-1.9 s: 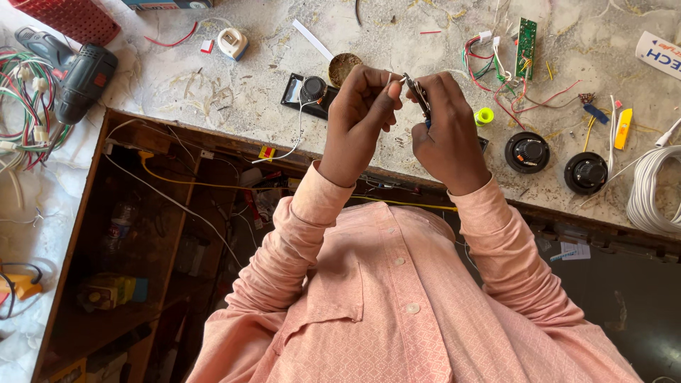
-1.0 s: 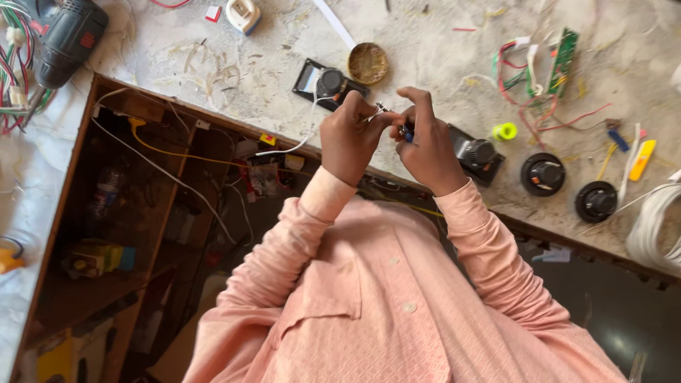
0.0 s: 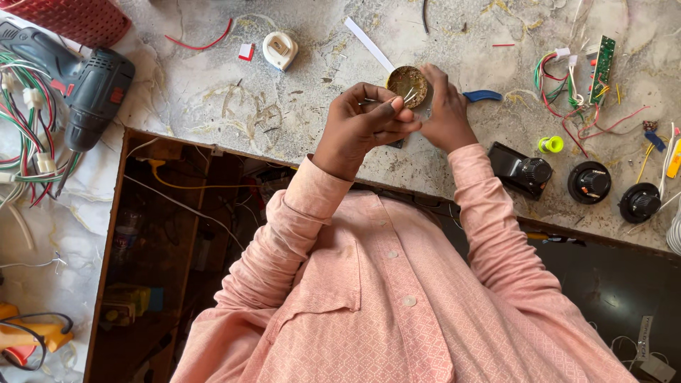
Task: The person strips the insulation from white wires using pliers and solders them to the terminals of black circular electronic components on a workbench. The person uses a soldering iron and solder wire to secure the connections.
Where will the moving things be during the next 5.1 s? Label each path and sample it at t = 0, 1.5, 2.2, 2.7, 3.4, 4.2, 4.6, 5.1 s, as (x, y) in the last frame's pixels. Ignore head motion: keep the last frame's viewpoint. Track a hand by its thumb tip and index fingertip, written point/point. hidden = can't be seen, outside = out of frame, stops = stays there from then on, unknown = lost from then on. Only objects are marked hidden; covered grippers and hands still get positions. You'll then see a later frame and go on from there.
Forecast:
round tin of flux: (406, 86) (440, 87) (434, 112) stops
short white wire: (408, 100) (435, 87) (419, 162) (442, 192) (447, 206) (483, 195) (470, 190) (479, 187)
yellow soldering iron: (536, 236) (536, 236) (536, 236) (521, 233) outside (666, 233) (640, 228) (649, 231)
left hand: (394, 100)/(394, 98) (423, 89)/(431, 86) (429, 140)/(429, 137) (453, 162)/(453, 158) (468, 185)/(467, 180) (493, 186)/(496, 185) (482, 184)/(482, 184) (481, 196)/(469, 193)
right hand: (407, 118)/(429, 66) (425, 112)/(469, 80) (500, 242)/(515, 234) (481, 231)/(489, 230) (623, 306)/(635, 305) (648, 235)/(619, 227) (617, 227)/(587, 219) (625, 230)/(596, 223)

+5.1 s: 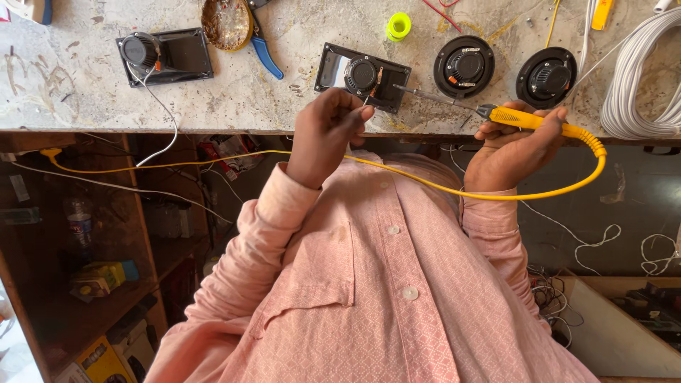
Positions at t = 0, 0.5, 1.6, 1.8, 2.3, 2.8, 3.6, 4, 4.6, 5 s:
short white wire: (365, 103) (296, 116) (295, 112) (295, 114) (296, 114) (297, 114) (298, 112) (298, 112) (292, 111) (295, 137)
yellow soldering iron: (509, 117) (501, 116) (492, 122) (488, 123) (488, 125) (487, 122) (500, 100) (495, 103) (501, 107) (493, 114)
black rectangular tweeter: (362, 78) (362, 78) (362, 78) (362, 78) (362, 78) (362, 78) (362, 78) (362, 78) (363, 76) (350, 86)
left hand: (369, 113)/(357, 113) (370, 99)/(361, 97) (369, 90)/(362, 89) (368, 90)/(361, 89) (369, 91)/(361, 90) (369, 90)/(360, 90) (368, 91)/(361, 87) (367, 92)/(360, 90) (359, 100)/(361, 85) (359, 100)/(363, 91)
right hand: (570, 115)/(539, 114) (556, 110)/(530, 109) (533, 115)/(526, 113) (528, 117)/(525, 112) (525, 119)/(525, 111) (523, 115)/(521, 109) (535, 107)/(527, 101) (529, 107)/(524, 101) (538, 109)/(531, 103) (560, 109)/(550, 103)

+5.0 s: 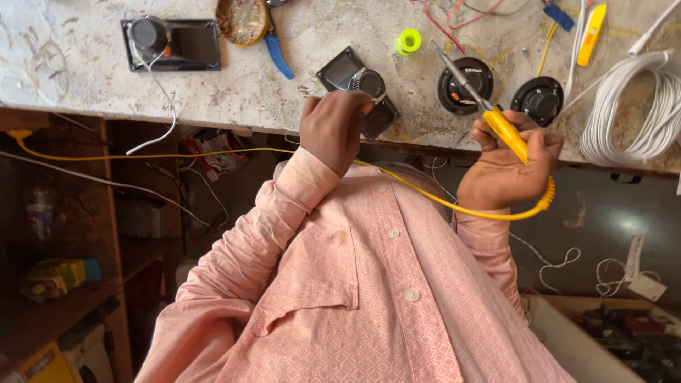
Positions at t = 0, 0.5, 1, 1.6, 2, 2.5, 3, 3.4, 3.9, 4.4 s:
short white wire: (295, 138) (349, 71) (354, 73) (336, 129) (350, 108) (351, 117) (352, 117) (354, 121) stops
yellow soldering iron: (502, 128) (493, 112) (467, 92) (380, 71) (413, 68) (468, 92) (461, 104) (448, 94) (436, 75) (424, 67)
left hand: (361, 108)/(366, 100) (347, 74)/(343, 74) (366, 85)/(365, 86) (349, 96)/(348, 98) (340, 79)/(335, 81) (352, 87)/(347, 87) (350, 93)/(348, 92) stops
right hand: (545, 133)/(536, 128) (545, 121)/(536, 110) (513, 110)/(507, 95) (348, 118)/(347, 107) (375, 100)/(379, 91) (508, 99)/(505, 88) (499, 98)/(494, 96) (485, 85)/(478, 89) (468, 59)/(463, 59) (450, 41)/(448, 51)

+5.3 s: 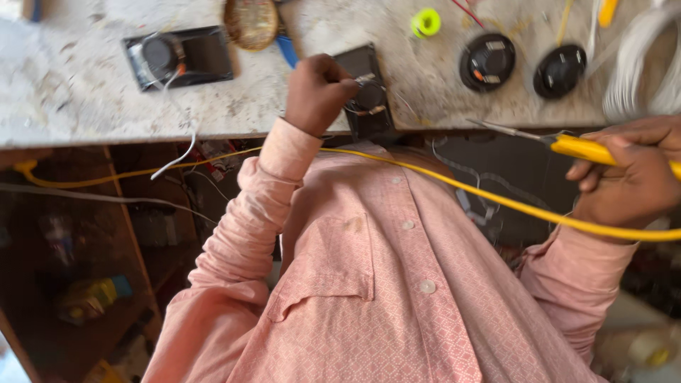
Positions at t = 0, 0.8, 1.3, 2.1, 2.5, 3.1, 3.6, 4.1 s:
short white wire: (351, 109) (304, 113) (332, 117) (365, 116) (353, 88) (334, 78) (289, 109) (264, 115)
yellow soldering iron: (580, 149) (487, 161) (450, 153) (450, 144) stops
black rectangular tweeter: (364, 93) (348, 89) (354, 83) (370, 87) (365, 83) (353, 76) (296, 96) (260, 103)
black rectangular tweeter: (179, 59) (179, 59) (179, 59) (179, 59) (179, 59) (179, 59) (179, 59) (141, 46)
left hand: (349, 84)/(343, 83) (314, 78)/(316, 84) (327, 86)/(330, 86) (356, 111)/(344, 100) (375, 99)/(347, 60) (362, 84)/(332, 58) (312, 116)/(287, 93) (293, 118)/(260, 102)
right hand: (625, 140)/(594, 142) (475, 151)/(480, 150) (443, 150)/(453, 142) (435, 128)/(441, 121) (398, 115)/(398, 108) (393, 121)/(392, 113) (372, 126)/(374, 121) (334, 124)/(344, 128)

